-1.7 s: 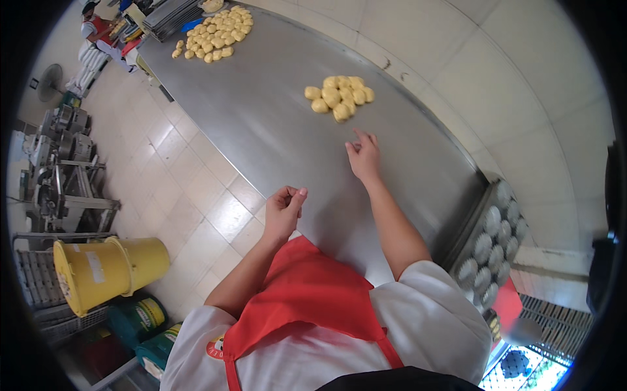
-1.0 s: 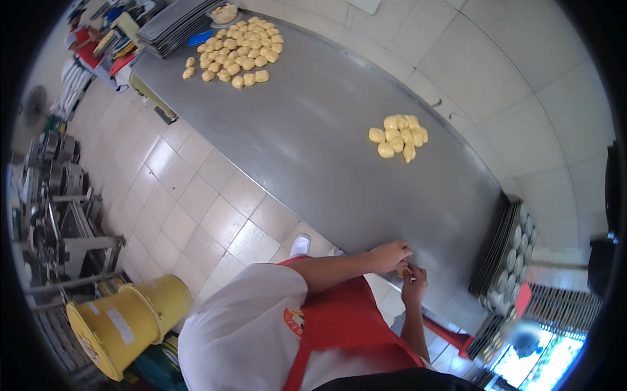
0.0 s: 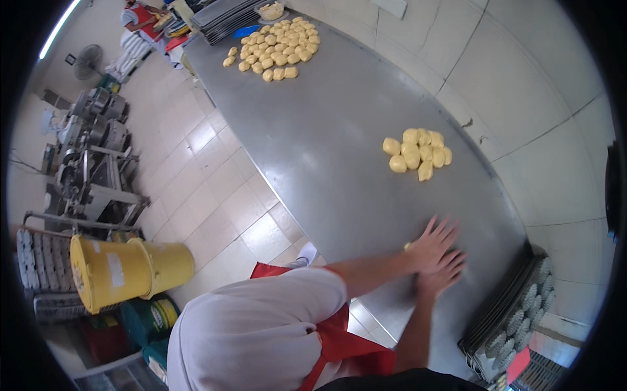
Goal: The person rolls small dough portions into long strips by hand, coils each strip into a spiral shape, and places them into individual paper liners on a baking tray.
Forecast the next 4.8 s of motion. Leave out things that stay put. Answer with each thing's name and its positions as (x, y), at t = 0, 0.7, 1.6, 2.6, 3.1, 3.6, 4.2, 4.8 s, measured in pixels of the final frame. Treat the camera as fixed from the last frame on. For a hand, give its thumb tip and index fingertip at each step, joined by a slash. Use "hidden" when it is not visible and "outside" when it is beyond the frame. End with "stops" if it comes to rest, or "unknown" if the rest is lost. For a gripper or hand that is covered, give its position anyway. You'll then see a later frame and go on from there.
yellow dough piece: (419, 255) (435, 250) (404, 278) (423, 365) (513, 352) (498, 338) stops
yellow dough piece: (398, 163) (398, 163) (398, 163) (398, 163) (398, 163) (384, 152) (396, 156) (401, 298)
left hand: (452, 259)/(456, 234) (444, 237)/(448, 210) (383, 281)/(393, 259) (418, 358)/(433, 349) (512, 333)/(511, 322) (386, 156)/(381, 140) (393, 166)/(398, 157) (386, 268)/(391, 249)
right hand: (432, 256)/(459, 249) (450, 242)/(468, 231) (415, 299)/(431, 282) (450, 373)/(455, 365) (513, 361)/(515, 352) (497, 364)/(496, 364) (392, 299)/(407, 290) (386, 302)/(413, 295)

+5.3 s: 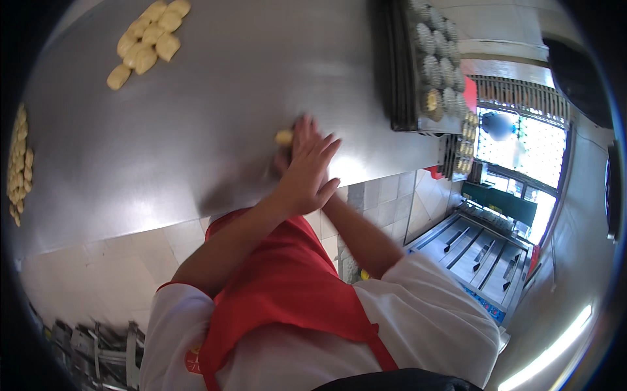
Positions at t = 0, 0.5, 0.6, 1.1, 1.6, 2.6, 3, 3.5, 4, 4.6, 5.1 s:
yellow dough piece: (287, 138) (297, 104) (301, 137) (296, 101) (296, 163) (380, 158) (460, 102) (446, 103) stops
yellow dough piece: (119, 76) (119, 76) (119, 76) (119, 76) (119, 76) (119, 76) (119, 76) (128, 88) (278, 164) (291, 149) (304, 121)
left hand: (331, 175)/(330, 140) (288, 106)/(294, 74) (287, 160)/(289, 127) (266, 100)/(257, 67) (263, 168)/(259, 152) (374, 141)/(376, 131) (175, 49)/(154, 41) (128, 90)/(120, 86) (248, 175)/(244, 150) (309, 158)/(307, 123) (273, 138)/(277, 105)
right hand: (274, 147)/(296, 116) (296, 98)/(308, 68) (304, 156)/(311, 124) (314, 83)/(329, 56) (342, 199)/(339, 195) (393, 156)/(386, 143) (467, 108)/(467, 109) (385, 119)/(384, 111) (270, 174)/(275, 149) (259, 156)/(277, 122) (286, 131)/(291, 98)

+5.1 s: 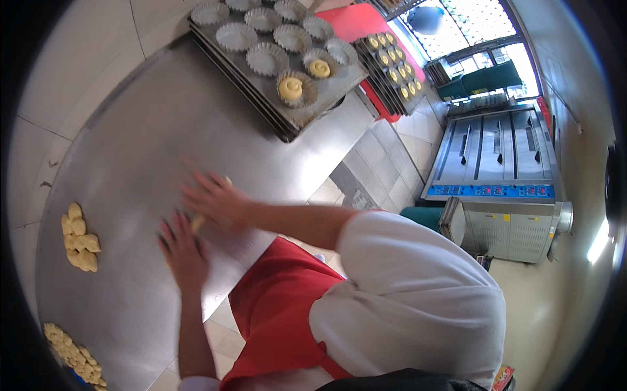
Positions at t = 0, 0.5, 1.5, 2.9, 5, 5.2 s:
yellow dough piece: (198, 221) (167, 203) (269, 254) (301, 37) stops
yellow dough piece: hidden hidden hidden (93, 272) (176, 206) (209, 234)
left hand: (200, 237)/(180, 215) (142, 207)/(118, 195) (251, 286)/(242, 280) (104, 265)/(93, 266) (152, 224)/(126, 213) (196, 287)/(181, 272)
right hand: (205, 224)/(186, 199) (165, 167)/(158, 135) (271, 298)/(262, 288) (230, 153)/(230, 139) (166, 179)/(156, 150) (237, 214)/(222, 202)

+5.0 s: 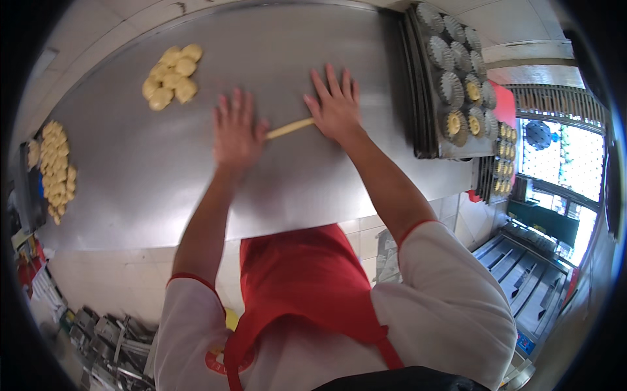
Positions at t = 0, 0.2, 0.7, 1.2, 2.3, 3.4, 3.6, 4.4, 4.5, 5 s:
yellow dough piece: (290, 127) (295, 173) (307, 196) (310, 227) (456, 92) stops
yellow dough piece: hidden hidden hidden hidden (187, 87) (259, 121) (272, 186) (267, 126) (262, 108) (280, 167)
left hand: (262, 123)/(246, 95) (253, 204)/(252, 182) (288, 243)/(284, 228) (299, 235)/(304, 228) (187, 98)/(189, 82) (255, 198)/(250, 169) (294, 192)/(286, 158) (236, 110)/(214, 88) (232, 98)/(212, 75) (236, 199)/(227, 181)
right hand: (308, 100)/(317, 72) (341, 175)/(338, 156) (325, 258)/(326, 245) (293, 262)/(292, 249) (462, 118)/(461, 120) (251, 115)/(280, 82) (260, 192)/(269, 158) (279, 92)/(295, 62) (277, 72)/(292, 43) (337, 170)/(335, 162)

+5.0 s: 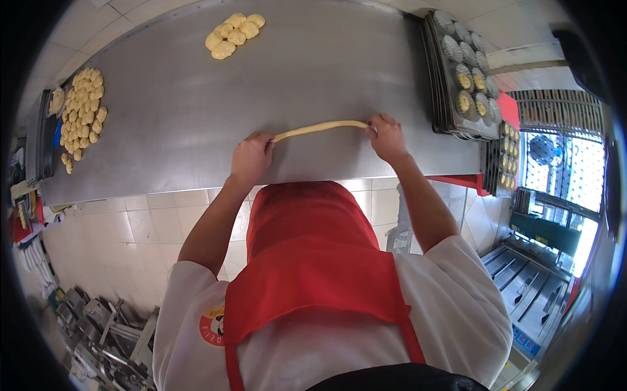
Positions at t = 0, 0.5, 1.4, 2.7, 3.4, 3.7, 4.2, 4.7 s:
yellow dough piece: (320, 126) (337, 198) (529, 107) (493, 108) stops
yellow dough piece: hidden hidden hidden (309, 107) (318, 89) (316, 145) (314, 116) (318, 181)
left hand: (275, 151)/(269, 134) (333, 187)/(328, 176) (247, 42)/(230, 31) (278, 154)/(269, 133) (319, 73)/(308, 49) (306, 159)/(303, 129) (293, 123)/(288, 97) (306, 147)/(302, 138)
right hand: (369, 133)/(368, 127) (379, 196)/(376, 187) (531, 115)/(529, 113) (291, 92)/(317, 67) (321, 64)/(338, 43) (332, 162)/(340, 132) (338, 122)/(347, 97) (353, 176)/(349, 165)

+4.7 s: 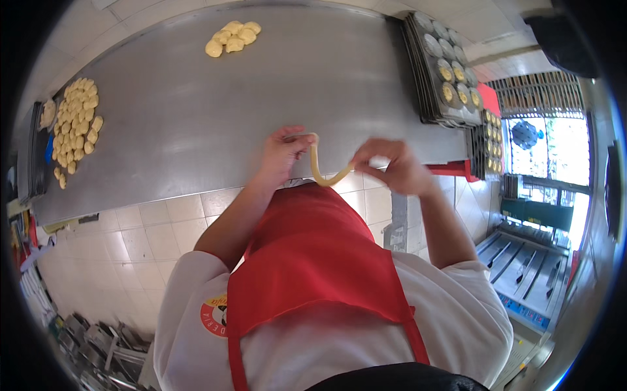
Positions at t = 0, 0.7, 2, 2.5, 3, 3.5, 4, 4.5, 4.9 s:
yellow dough piece: (321, 176) (357, 132) (436, 47) stops
yellow dough piece: (214, 48) (214, 48) (306, 129) (306, 78) (313, 97) (302, 116) (314, 129) (348, 157) (362, 144)
left hand: (311, 142)/(306, 134) (367, 110)/(369, 113) (297, 126)/(297, 112) (294, 124)/(290, 103) (316, 80)/(302, 57) (294, 94)/(284, 70) (271, 146)/(273, 125) (343, 162)/(339, 150) (354, 134)/(360, 128)
right hand: (362, 162)/(357, 151) (383, 118)/(373, 114) (313, 133)/(308, 112) (295, 55)/(321, 37) (320, 73)/(330, 55) (330, 102)/(340, 79) (359, 135)/(357, 123) (392, 144)/(391, 131) (388, 135)/(377, 131)

